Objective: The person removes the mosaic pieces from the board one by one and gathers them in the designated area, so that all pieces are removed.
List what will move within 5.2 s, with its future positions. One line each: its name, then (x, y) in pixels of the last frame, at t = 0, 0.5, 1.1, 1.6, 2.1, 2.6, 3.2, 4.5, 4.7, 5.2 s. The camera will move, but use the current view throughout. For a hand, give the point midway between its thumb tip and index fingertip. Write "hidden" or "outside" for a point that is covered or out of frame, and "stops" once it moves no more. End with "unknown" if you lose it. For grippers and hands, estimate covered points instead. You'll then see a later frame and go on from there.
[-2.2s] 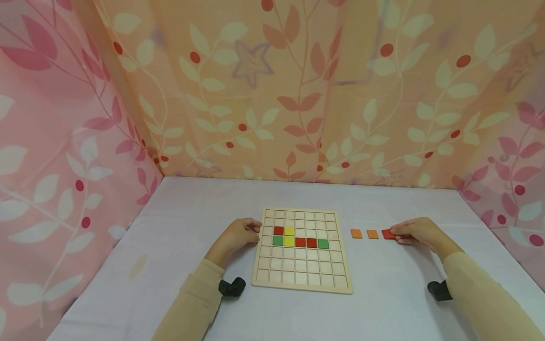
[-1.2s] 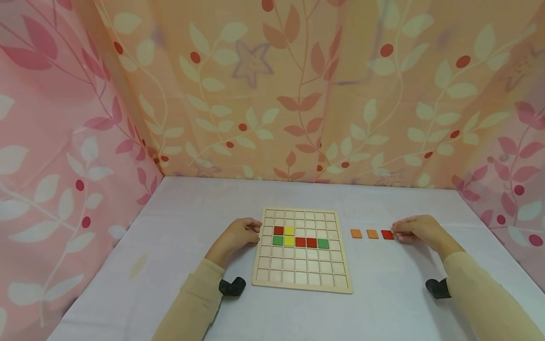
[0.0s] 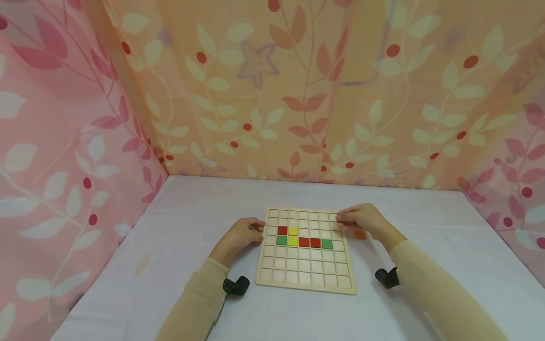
right hand: (336, 217) (318, 218) (302, 222) (297, 225) (296, 227) stops

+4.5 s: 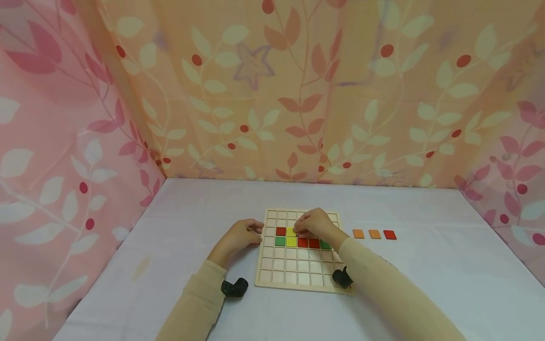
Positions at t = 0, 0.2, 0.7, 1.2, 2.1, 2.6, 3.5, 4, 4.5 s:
yellow square tile: (290, 232) (291, 232) (291, 231) (296, 229) (329, 226) (342, 226) (367, 229) (379, 230) (391, 229)
right hand: (293, 229) (292, 229) (291, 228) (298, 225) (331, 224) (345, 224) (369, 228) (382, 228) (394, 227)

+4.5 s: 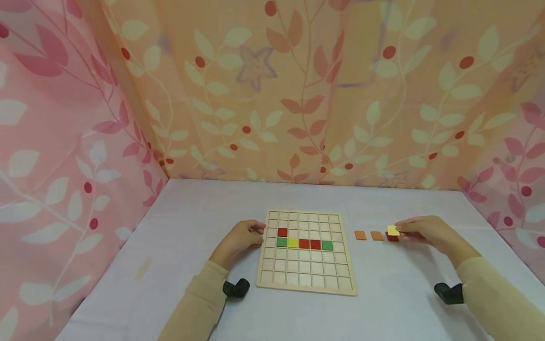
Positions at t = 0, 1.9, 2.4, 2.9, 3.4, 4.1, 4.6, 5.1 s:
yellow square tile: (393, 230) (409, 236) stops
right hand: (397, 229) (413, 232) unknown

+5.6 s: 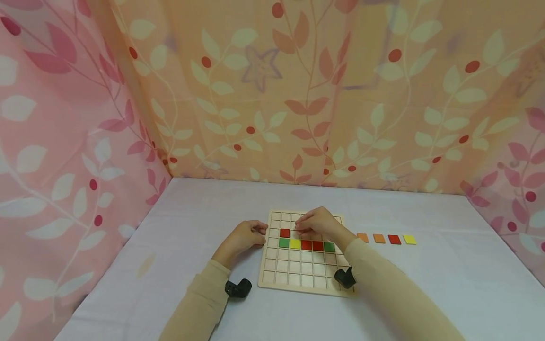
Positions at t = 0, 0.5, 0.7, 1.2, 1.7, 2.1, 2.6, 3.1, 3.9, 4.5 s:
red square tile: (284, 233) (284, 233) (284, 233) (284, 233) (284, 233) (284, 233) (284, 232) (284, 233) (284, 232) (302, 231)
right hand: (295, 226) (289, 229) (287, 230) (286, 232) (286, 232) (285, 232) (286, 232) (285, 231) (285, 229) (303, 227)

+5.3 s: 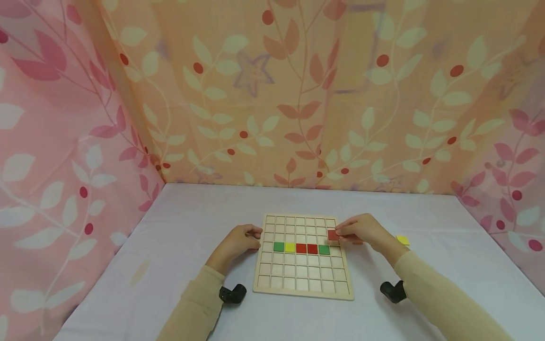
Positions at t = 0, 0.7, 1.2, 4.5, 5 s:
red square tile: (333, 235) (361, 234) (381, 232) (418, 240) (418, 240)
right hand: (335, 233) (364, 232) (384, 229) (395, 221) (370, 226)

